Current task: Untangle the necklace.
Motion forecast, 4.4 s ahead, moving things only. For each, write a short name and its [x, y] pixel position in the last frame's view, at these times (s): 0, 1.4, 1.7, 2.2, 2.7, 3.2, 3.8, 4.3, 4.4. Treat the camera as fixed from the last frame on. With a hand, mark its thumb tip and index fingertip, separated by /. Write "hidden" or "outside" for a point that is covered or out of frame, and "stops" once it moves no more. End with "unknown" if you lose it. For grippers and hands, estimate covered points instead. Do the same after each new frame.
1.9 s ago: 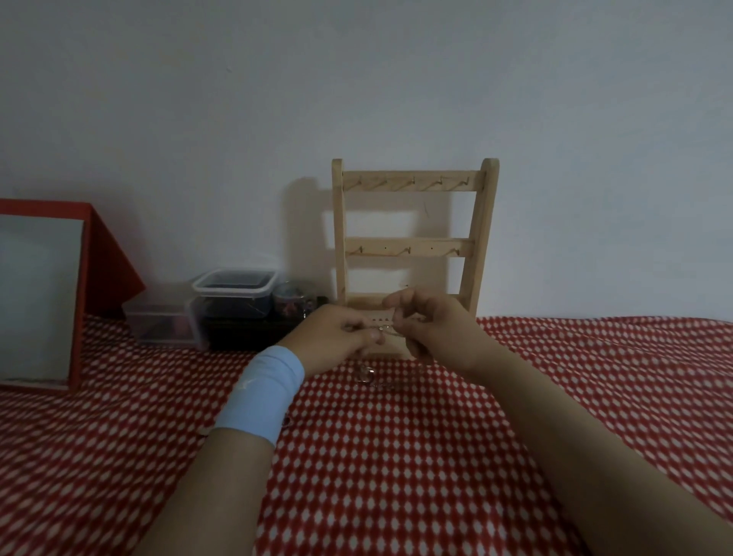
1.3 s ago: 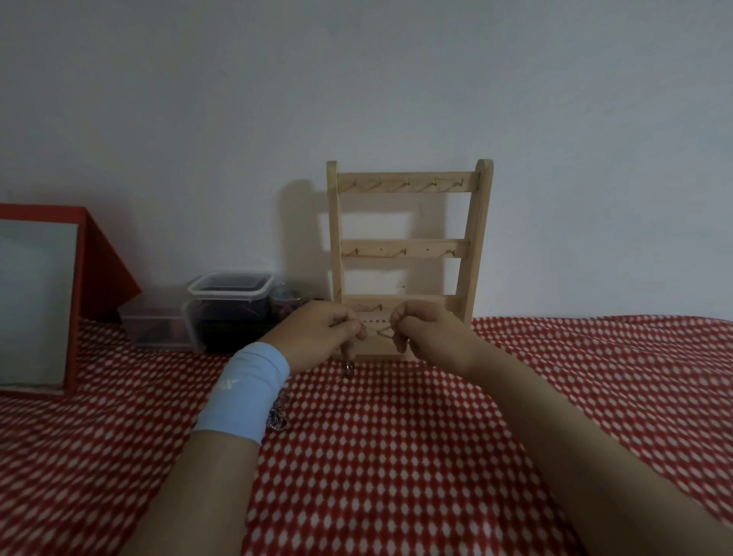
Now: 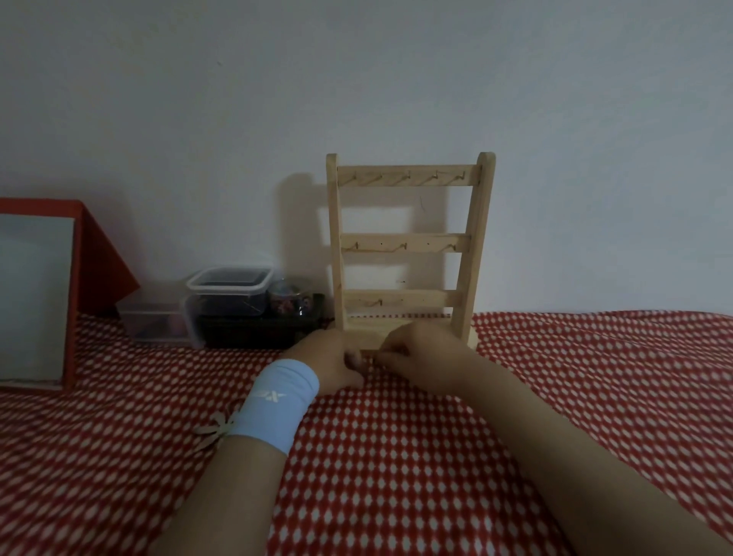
thin silver chain necklace: [371, 362] [382, 370] [369, 376] [358, 376] [376, 340] [378, 347] [363, 386] [375, 339] [377, 332]
necklace with ring pendant: [366, 365] [397, 327] [375, 368] [364, 362] [360, 354] [355, 351] [355, 388] [359, 340] [360, 335]
left hand: [364, 375]/[365, 371] [268, 391]/[257, 388] [301, 372]/[299, 361] [338, 383]/[341, 379] [330, 330]/[335, 341] [298, 332]/[292, 349] [355, 398]/[357, 383] [356, 324]/[364, 346] [356, 318]/[368, 337]
right hand: [378, 353]/[376, 359] [400, 311]/[393, 323] [392, 339]/[388, 319] [371, 363]/[368, 360] [409, 305]/[399, 322] [420, 307]/[439, 332] [368, 372]/[367, 372] [382, 327]/[387, 355] [385, 319]/[383, 347]

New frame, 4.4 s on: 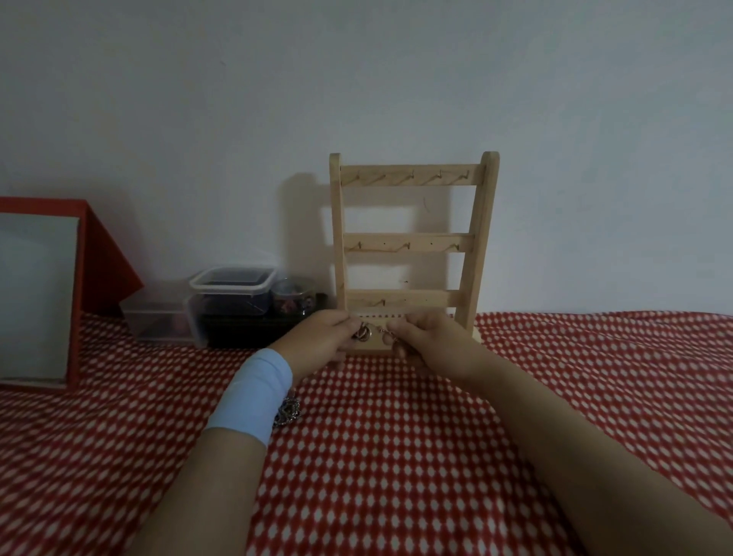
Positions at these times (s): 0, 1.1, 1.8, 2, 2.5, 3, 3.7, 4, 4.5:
thin silver chain necklace: [380, 332] [377, 325] [378, 344] [386, 341] [382, 337] [384, 338] [383, 352] [388, 344] [369, 329]
necklace with ring pendant: [363, 335] [357, 352] [371, 359] [375, 364] [355, 366] [379, 371] [377, 379] [400, 406] [395, 405]
left hand: [359, 318]/[371, 337] [375, 324]/[382, 333] [366, 329]/[370, 354] [380, 329]/[378, 358] [380, 329]/[379, 343] [380, 328]/[385, 332] [383, 345]/[386, 354] [357, 306]/[364, 306] [339, 316]/[340, 313]
right hand: [388, 319]/[386, 347] [386, 322]/[384, 326] [382, 335]/[388, 361] [391, 331]/[391, 355] [389, 323]/[388, 339] [384, 317]/[386, 338] [386, 336]/[393, 362] [386, 325]/[420, 350] [429, 281]/[435, 298]

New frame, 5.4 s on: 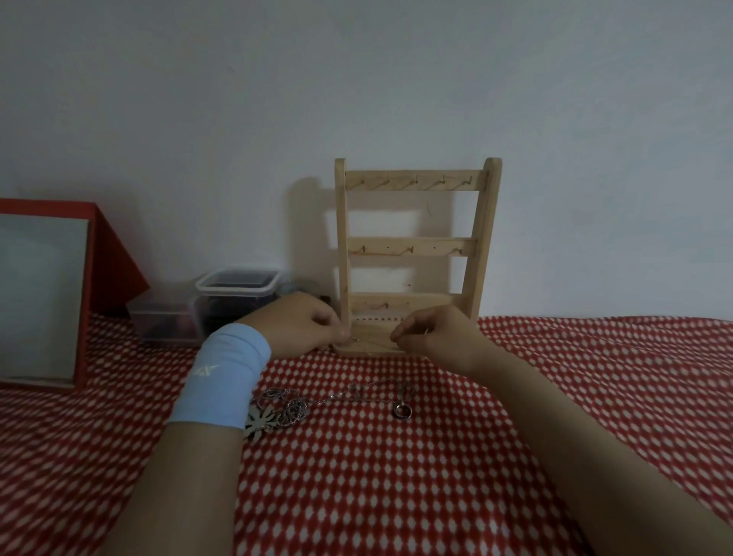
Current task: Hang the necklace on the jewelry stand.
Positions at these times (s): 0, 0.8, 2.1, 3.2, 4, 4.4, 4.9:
thin silver chain necklace: [369, 342] [415, 285] [460, 280] [454, 283] stops
necklace with ring pendant: [396, 407] [396, 407] [396, 407] [412, 402] [394, 350] [436, 388] [428, 389]
tangled necklace with leaf pendant: [276, 413] [276, 413] [276, 413] [276, 413] [276, 413] [276, 413] [259, 415]
left hand: [354, 327]/[348, 345] [399, 279]/[395, 302] [449, 295]/[446, 322] [339, 380]/[352, 368] [347, 345]/[346, 359] [339, 426]/[333, 394] [313, 404]/[315, 392]
right hand: [399, 337]/[391, 339] [426, 285]/[435, 304] [450, 311]/[456, 331] [404, 394]/[415, 378] [415, 348]/[416, 358] [411, 355]/[415, 349] [362, 387]/[373, 390]

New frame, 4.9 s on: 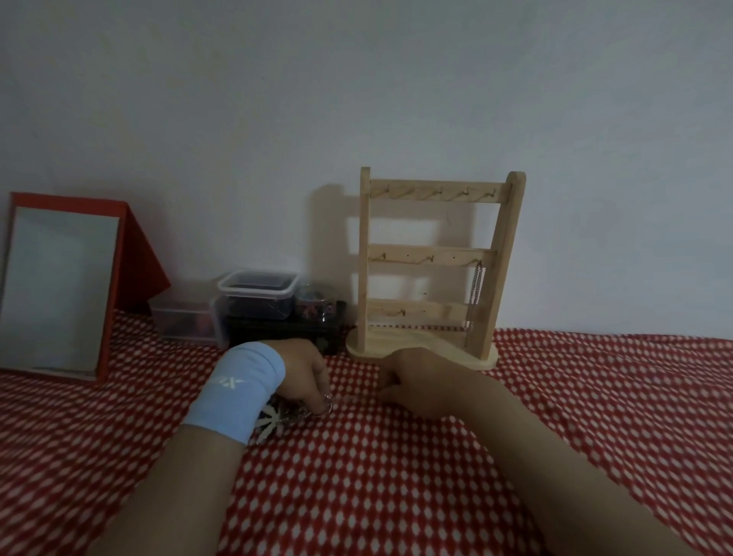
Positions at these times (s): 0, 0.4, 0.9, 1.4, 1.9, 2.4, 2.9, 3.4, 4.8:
necklace with ring pendant: [450, 398] [444, 399] [435, 401] [435, 401] [435, 401] [435, 401] [435, 401] [435, 401] hidden
tangled necklace with leaf pendant: [289, 415] [312, 400] [319, 381] [341, 373] [344, 378] [359, 359] [359, 375] [383, 366] [375, 410]
left hand: [330, 408]/[331, 395] [353, 378]/[356, 375] [353, 339]/[361, 351] [370, 328]/[372, 328] [366, 354]/[373, 338] [358, 312]/[367, 332] [361, 344]/[365, 346] [356, 341]/[355, 355] [351, 414]/[354, 377]
right hand: [377, 393]/[389, 397] [362, 390]/[346, 356] [370, 345]/[364, 355] [370, 342]/[366, 359] [386, 327]/[381, 342] [376, 332]/[378, 329] [374, 343]/[370, 339] [371, 342]/[374, 359] [379, 358]/[371, 344]

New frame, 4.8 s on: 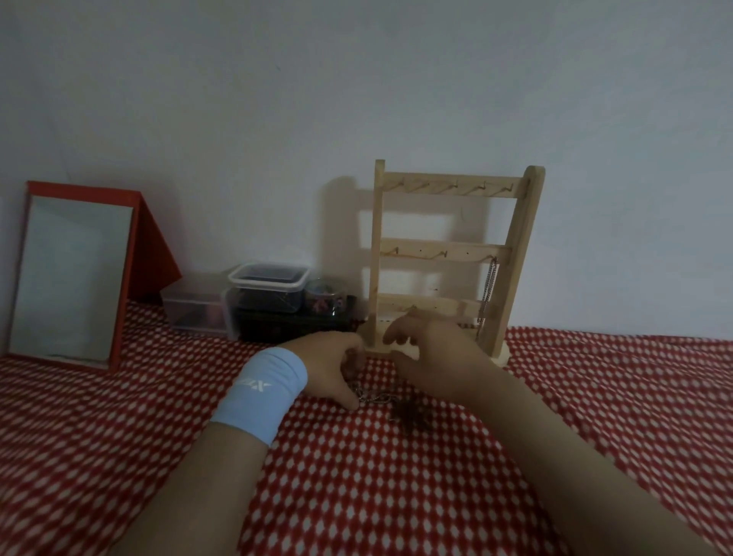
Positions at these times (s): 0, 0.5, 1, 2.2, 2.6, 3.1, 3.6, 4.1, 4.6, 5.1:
tangled necklace with leaf pendant: [389, 405] [375, 390] [395, 390] [392, 386] [394, 387] [375, 376] [339, 375] [329, 391] [346, 397] [337, 394]
left hand: [362, 409]/[365, 371] [353, 359]/[360, 361] [370, 392]/[368, 380] [380, 350]/[376, 337] [377, 333]/[379, 326] [337, 319]/[350, 323] [287, 291]/[300, 298] [285, 362]/[282, 381] [348, 404]/[344, 390] [344, 371]/[342, 377]
right hand: [391, 353]/[382, 339] [384, 373]/[376, 374] [394, 342]/[388, 354] [383, 343]/[382, 346] [385, 334]/[380, 354] [427, 295]/[433, 319] [410, 321]/[439, 345] [420, 376]/[447, 377] [356, 369]/[373, 379] [359, 382]/[365, 379]

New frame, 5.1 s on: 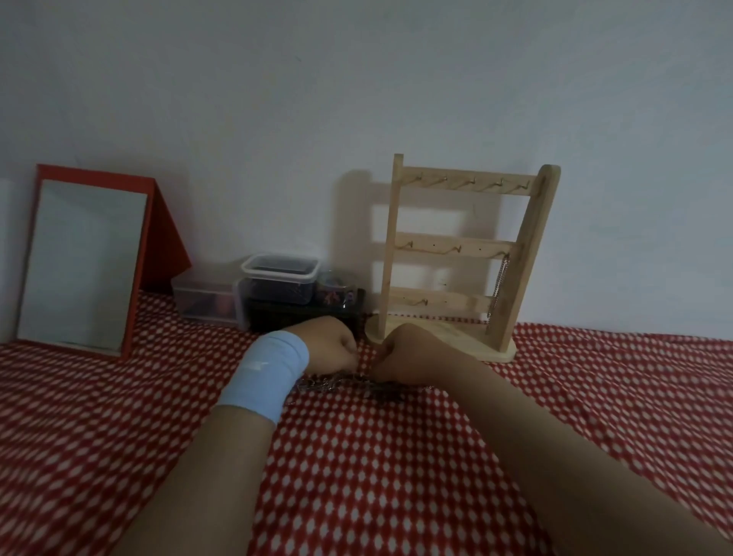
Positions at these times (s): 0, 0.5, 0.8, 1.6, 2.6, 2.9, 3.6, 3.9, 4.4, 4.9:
tangled necklace with leaf pendant: [349, 384] [349, 377] [332, 371] [339, 372] [335, 379] [340, 364] [350, 364] [353, 365] [351, 369] [392, 380]
left hand: [357, 362]/[355, 368] [332, 276]/[334, 282] [309, 279]/[310, 287] [307, 282]/[319, 307] [335, 370]/[340, 364] [334, 310]/[339, 305] [344, 293]/[344, 283] [339, 249]/[341, 239] [283, 229]/[289, 228] [272, 301]/[277, 315]
right hand: [371, 373]/[376, 371] [385, 320]/[385, 334] [411, 304]/[406, 303] [417, 284]/[428, 313] [349, 355]/[345, 354] [348, 356]/[345, 352] [365, 308]/[362, 321] [380, 326]/[378, 331] [350, 321]/[367, 354] [363, 352]/[383, 364]

